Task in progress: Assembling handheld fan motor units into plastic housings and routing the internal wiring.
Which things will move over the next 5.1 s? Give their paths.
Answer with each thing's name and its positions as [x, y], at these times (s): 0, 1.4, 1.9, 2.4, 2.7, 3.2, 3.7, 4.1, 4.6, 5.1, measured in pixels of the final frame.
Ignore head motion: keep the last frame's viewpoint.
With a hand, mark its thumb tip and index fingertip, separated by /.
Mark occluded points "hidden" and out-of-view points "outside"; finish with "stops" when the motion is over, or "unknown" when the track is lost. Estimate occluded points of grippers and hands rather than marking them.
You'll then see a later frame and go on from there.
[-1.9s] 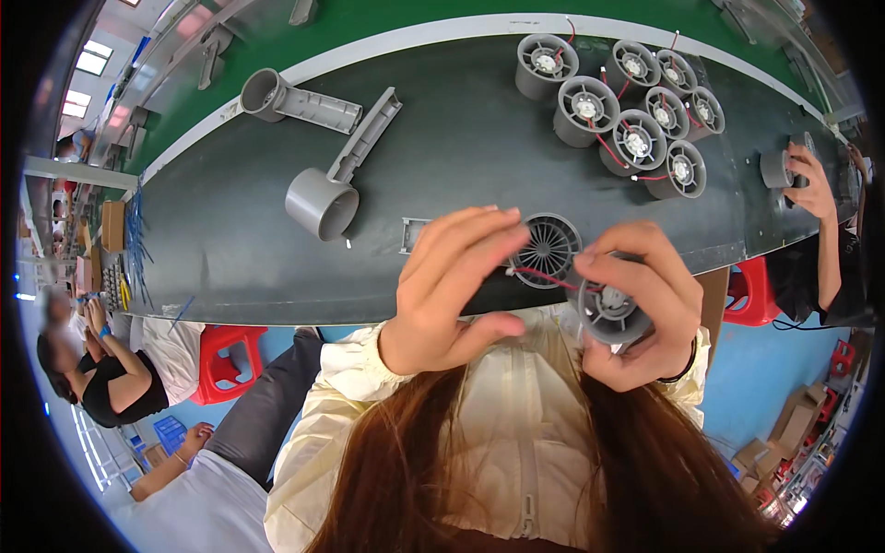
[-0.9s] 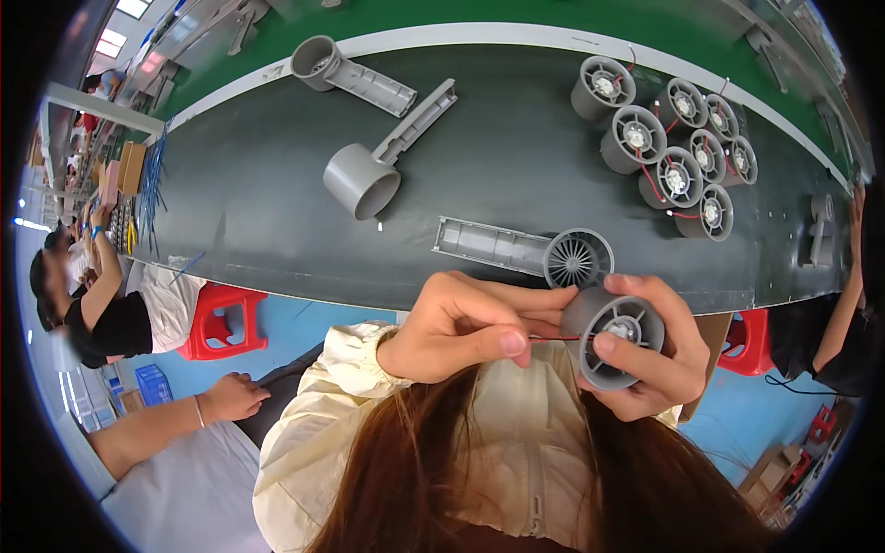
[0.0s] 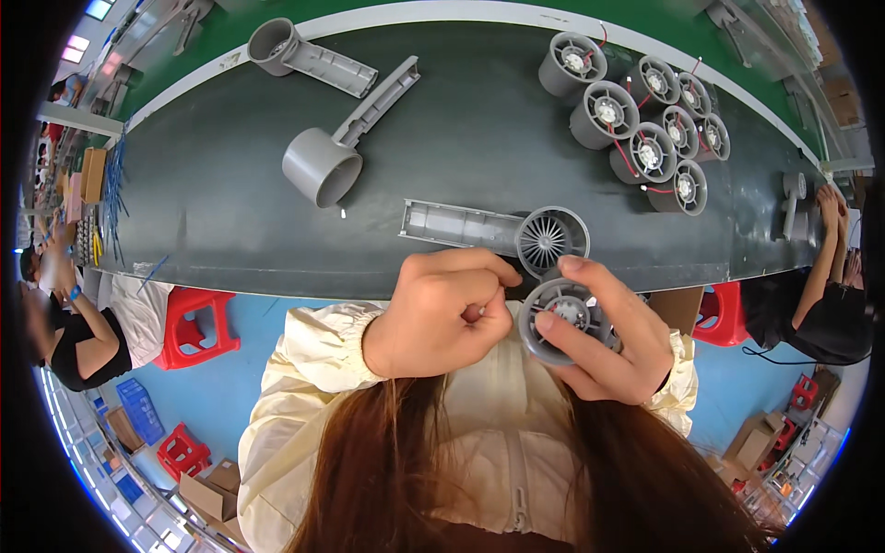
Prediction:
gray fan motor unit with red wire: [564, 321] [584, 257] [555, 240] [546, 227] [549, 232] [552, 233] [555, 225] [553, 233] [560, 238] [558, 245]
gray fan housing with handle: [514, 235] [521, 242] [504, 238] [498, 238] [495, 236] [500, 243] stops
left hand: [496, 298]/[488, 306] [509, 273]/[510, 241] [506, 262]/[506, 250] [494, 257]/[500, 244] [492, 245]/[499, 234] [494, 247]/[500, 234] [496, 246]/[499, 231] [495, 248]/[495, 236] [496, 246]/[499, 234] [481, 237]/[484, 232]
right hand: [561, 332]/[557, 308] [582, 301]/[575, 259] [545, 293]/[551, 249] [521, 279]/[553, 238] [513, 278]/[554, 237] [517, 299]/[554, 249] [542, 281]/[572, 239] [547, 315]/[566, 255] [552, 302]/[574, 257] [552, 303]/[573, 269]

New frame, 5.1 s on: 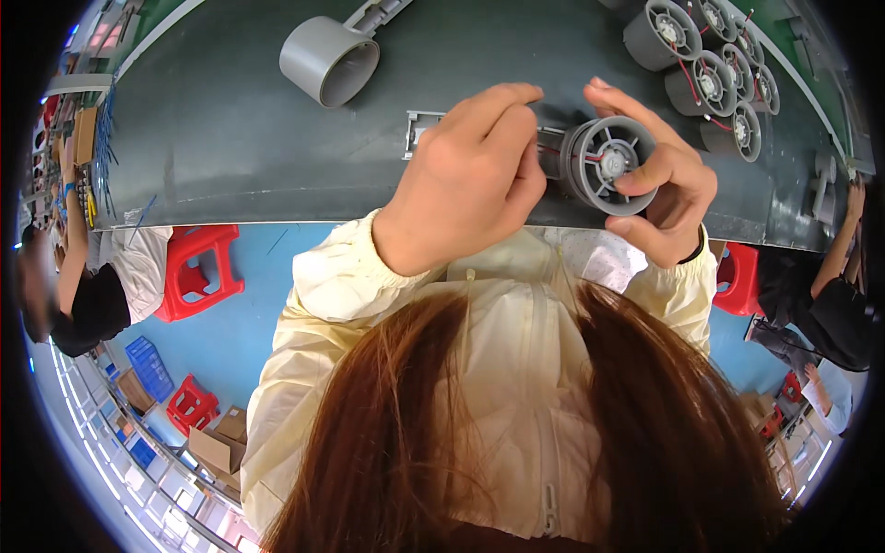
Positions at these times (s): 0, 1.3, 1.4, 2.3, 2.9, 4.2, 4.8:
gray fan motor unit with red wire: [613, 165] [634, 131] [612, 89] hidden hidden hidden hidden
gray fan housing with handle: [548, 149] [578, 117] [558, 66] hidden hidden hidden hidden
gray fan housing with handle: [343, 41] [343, 41] [343, 41] [343, 41] [343, 41] [475, 150] [498, 126]
gray fan motor unit with red wire: [662, 33] [662, 33] [662, 33] [662, 33] [662, 33] [640, 176] [657, 173]
left hand: [516, 149]/[521, 141] [438, 155]/[437, 149] [406, 108]/[408, 103] outside [410, 0]/outside [455, 182]/[434, 112] [480, 165]/[479, 104]
right hand: [601, 235]/[627, 196] [569, 216]/[578, 173] [568, 207]/[581, 158] [577, 171]/[581, 149] [610, 177]/[615, 156] [619, 192]/[601, 158] [626, 191]/[661, 138]

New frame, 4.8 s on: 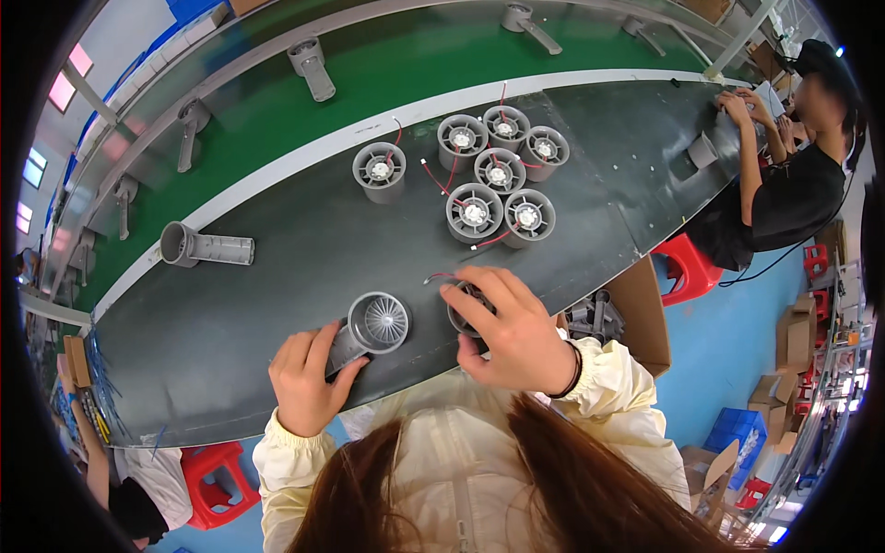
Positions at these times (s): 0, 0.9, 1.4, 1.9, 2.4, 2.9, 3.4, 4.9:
gray fan housing with handle: [355, 336] [362, 328] [362, 328] [362, 328] [362, 328] [362, 328] [370, 322] [372, 323]
gray fan motor unit with red wire: [473, 307] [477, 339] [471, 373] [455, 376] [433, 395] [427, 385] [455, 303] [384, 322]
left hand: [361, 363]/[335, 329] [447, 377]/[430, 348] [413, 401]/[406, 413] [393, 403]/[386, 418] [398, 391]/[387, 394] [382, 381]/[369, 387] [364, 361]/[333, 320] [380, 340]/[372, 328]
right hand: [459, 332]/[454, 286] [491, 364]/[465, 305] [479, 393]/[456, 367] [459, 408]/[443, 384] [449, 415]/[428, 398] [441, 402]/[421, 383] [473, 329]/[442, 305] [421, 338]/[377, 330]

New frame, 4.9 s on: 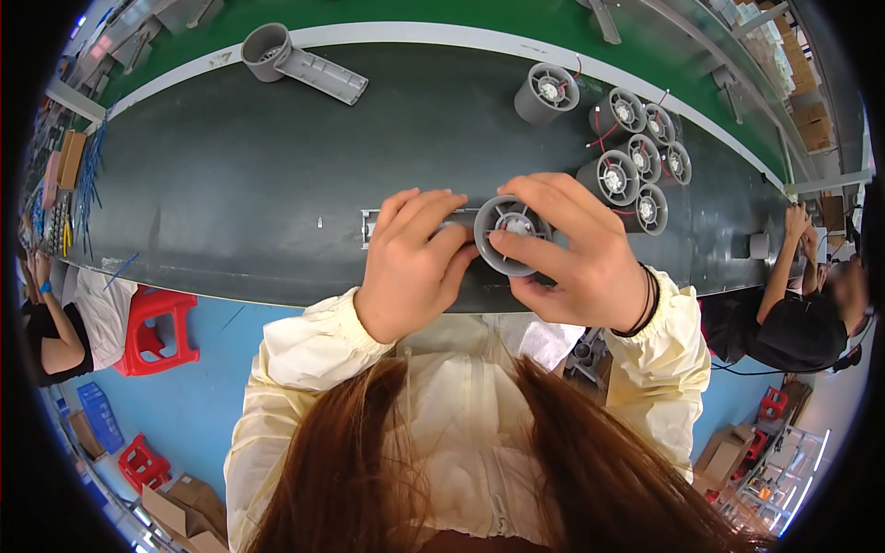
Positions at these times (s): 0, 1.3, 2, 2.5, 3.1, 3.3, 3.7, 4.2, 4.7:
gray fan housing with handle: [463, 229] [469, 244] [468, 256] [469, 256] [470, 262] [471, 264] [461, 261] [463, 263] [470, 250]
gray fan motor unit with red wire: [513, 234] [498, 252] [499, 279] [501, 277] [507, 271] [510, 267] [501, 260] [502, 262] [508, 257]
left hand: [461, 252]/[464, 235] [459, 249]/[462, 229] [463, 244]/[479, 223] [463, 242]/[480, 227] [459, 249]/[464, 233] [455, 251]/[458, 238] [448, 244]/[452, 233] [433, 241]/[442, 234] [438, 252]/[443, 243]
right hand: [526, 268]/[505, 238] [504, 279]/[514, 239] [497, 290]/[516, 257] [496, 284]/[525, 263] [517, 295]/[517, 272] [514, 298]/[523, 268] [523, 300]/[523, 273] [527, 298]/[526, 278] [492, 316]/[523, 279]

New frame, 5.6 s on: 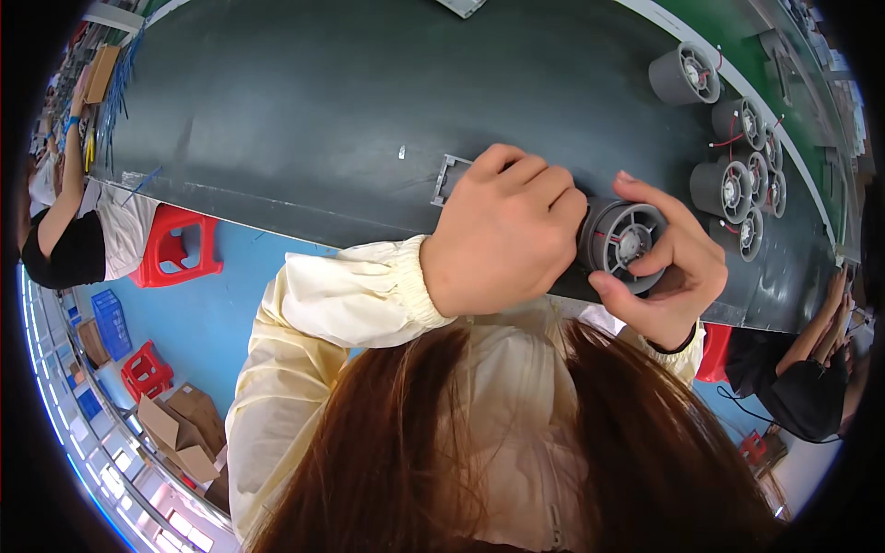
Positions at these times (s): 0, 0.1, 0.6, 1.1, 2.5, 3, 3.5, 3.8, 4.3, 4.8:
gray fan housing with handle: [463, 6] [463, 6] [463, 6] [463, 6] outside outside [514, 96] [536, 138] [546, 154] [581, 164]
gray fan motor unit with red wire: [684, 75] [684, 75] [684, 75] [684, 75] [684, 75] [684, 75] [653, 43] [637, 116] [663, 207] [669, 218]
left hand: [553, 229]/[558, 218] [550, 228]/[555, 219] [518, 231]/[513, 223] [498, 224]/[494, 213] [489, 30]/outside outside [474, 115]/[508, 65] [495, 162]/[540, 109] [509, 183]/[552, 124] [566, 189]/[622, 138]
right hand: [593, 273]/[649, 274] [593, 273]/[650, 276] [572, 272]/[610, 251] [556, 270]/[593, 194] [587, 258]/[610, 229] [697, 132]/[734, 101] [627, 46]/[656, 43] [614, 124]/[640, 113] [632, 229]/[657, 223] [647, 233]/[687, 187]

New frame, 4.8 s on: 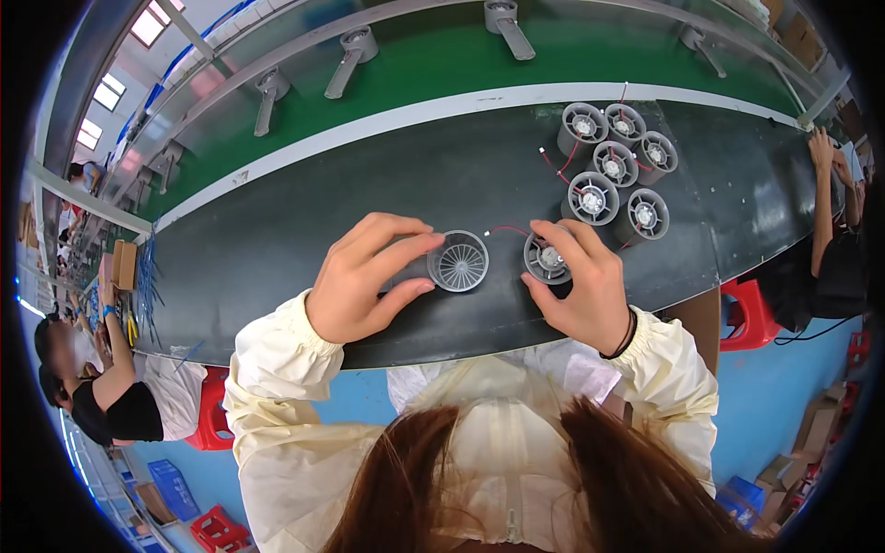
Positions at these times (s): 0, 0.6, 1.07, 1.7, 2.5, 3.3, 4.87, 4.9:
gray fan housing with handle: [433, 265] [433, 265] [433, 265] [433, 265] [433, 265] [456, 266] stops
gray fan motor unit with red wire: [552, 257] [533, 326] [535, 334] [546, 329] [542, 333] [522, 249] [484, 247] [482, 248]
left hand: [425, 289]/[436, 238] [463, 347]/[465, 342] [464, 348]/[461, 342] [473, 346]/[470, 339] [484, 338]/[472, 343] [440, 293]/[439, 252] [461, 278]/[453, 266] [461, 279]/[453, 266]
right hand: [539, 280]/[541, 227] [533, 350]/[508, 305] [501, 358]/[520, 322] [516, 361]/[536, 332] [519, 356]/[531, 331] [501, 272]/[508, 255] [490, 288]/[479, 255] [487, 289]/[478, 257]

